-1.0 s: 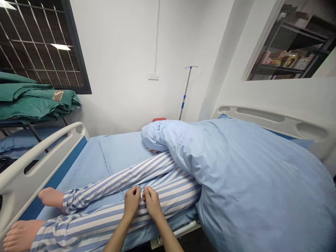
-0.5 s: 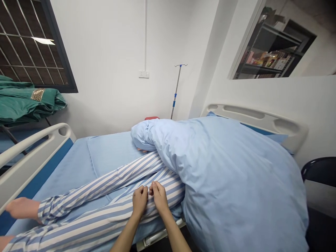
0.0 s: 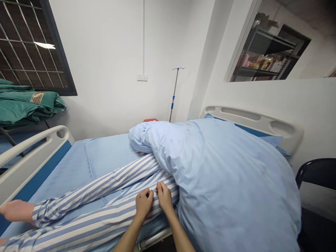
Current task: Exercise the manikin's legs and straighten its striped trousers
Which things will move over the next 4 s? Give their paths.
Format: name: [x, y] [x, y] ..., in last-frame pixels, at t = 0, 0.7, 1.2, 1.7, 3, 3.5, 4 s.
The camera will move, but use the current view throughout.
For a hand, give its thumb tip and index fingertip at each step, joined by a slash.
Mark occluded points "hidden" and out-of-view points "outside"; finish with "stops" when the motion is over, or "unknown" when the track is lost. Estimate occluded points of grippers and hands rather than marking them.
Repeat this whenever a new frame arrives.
manikin leg in striped trousers: [101, 187] [101, 187] [101, 187] [101, 187] [101, 187] [101, 187] [112, 182]
left hand: [151, 189]/[150, 198] [145, 237]/[142, 224] unknown
right hand: [158, 181]/[157, 190] [148, 201]/[148, 210] outside unknown

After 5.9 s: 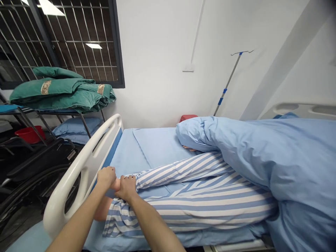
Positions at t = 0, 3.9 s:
manikin leg in striped trousers: [171, 172] [190, 131]
left hand: [115, 172]/[114, 173] [178, 52]/[180, 71]
right hand: [115, 194]/[122, 181] [180, 63]/[176, 74]

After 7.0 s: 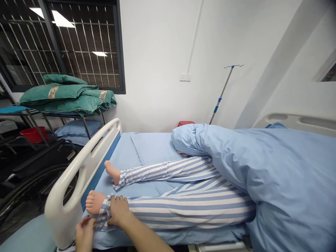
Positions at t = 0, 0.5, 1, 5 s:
manikin leg in striped trousers: [169, 211] [173, 216] [213, 188] [179, 197]
left hand: [98, 217]/[94, 216] [101, 186]/[105, 190] [156, 125]/[153, 121] unknown
right hand: [109, 225]/[113, 198] [106, 224]/[110, 199] [143, 128]/[143, 118] [105, 187]/[112, 168]

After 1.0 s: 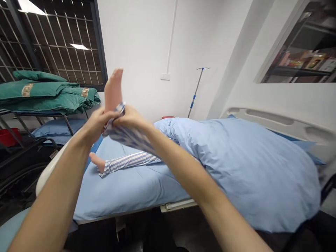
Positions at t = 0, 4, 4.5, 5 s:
manikin leg in striped trousers: [141, 141] [150, 170] [151, 185] [149, 184]
right hand: [114, 119]/[116, 112] [90, 167]/[96, 154] [96, 195]/[99, 179] [102, 183]/[105, 172]

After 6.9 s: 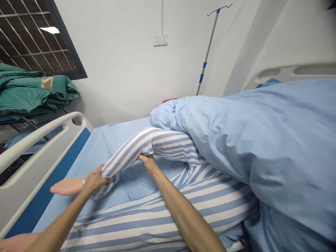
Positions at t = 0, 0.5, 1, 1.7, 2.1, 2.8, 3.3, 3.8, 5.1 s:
manikin leg in striped trousers: [143, 141] [151, 134] [132, 153] [158, 130] [150, 134] [133, 157] [152, 137] [145, 141] [132, 169]
left hand: [108, 177]/[107, 169] [124, 176]/[122, 168] [65, 168]/[74, 158] [127, 180]/[123, 171] [112, 182]/[111, 171] [63, 180]/[73, 165] [121, 180]/[117, 172] [104, 179]/[101, 170] [88, 186]/[90, 177]
right hand: [139, 157]/[139, 155] [149, 152]/[147, 148] [131, 169]/[132, 168] [155, 151]/[151, 141] [149, 154]/[146, 142] [128, 173]/[126, 165] [147, 156]/[146, 145] [141, 160]/[138, 149] [131, 191]/[132, 189]

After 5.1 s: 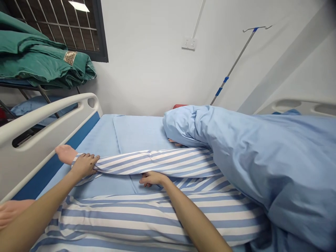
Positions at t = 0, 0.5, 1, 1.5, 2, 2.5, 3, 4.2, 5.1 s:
manikin leg in striped trousers: [145, 162] [143, 171] stops
manikin leg in striped trousers: [143, 224] [143, 224] [143, 224] [141, 216] [141, 226] [170, 205] [169, 204] [164, 207] [149, 241]
left hand: [95, 168]/[98, 160] [108, 187]/[113, 172] [76, 233]/[95, 203] [69, 222]/[89, 200] [50, 248]/[79, 207] [100, 241]/[108, 206] [102, 239]/[113, 212] [94, 244]/[103, 212] outside/[49, 224]
right hand: [140, 184]/[140, 181] [144, 194]/[140, 184] outside/[166, 249] outside outside outside outside outside outside

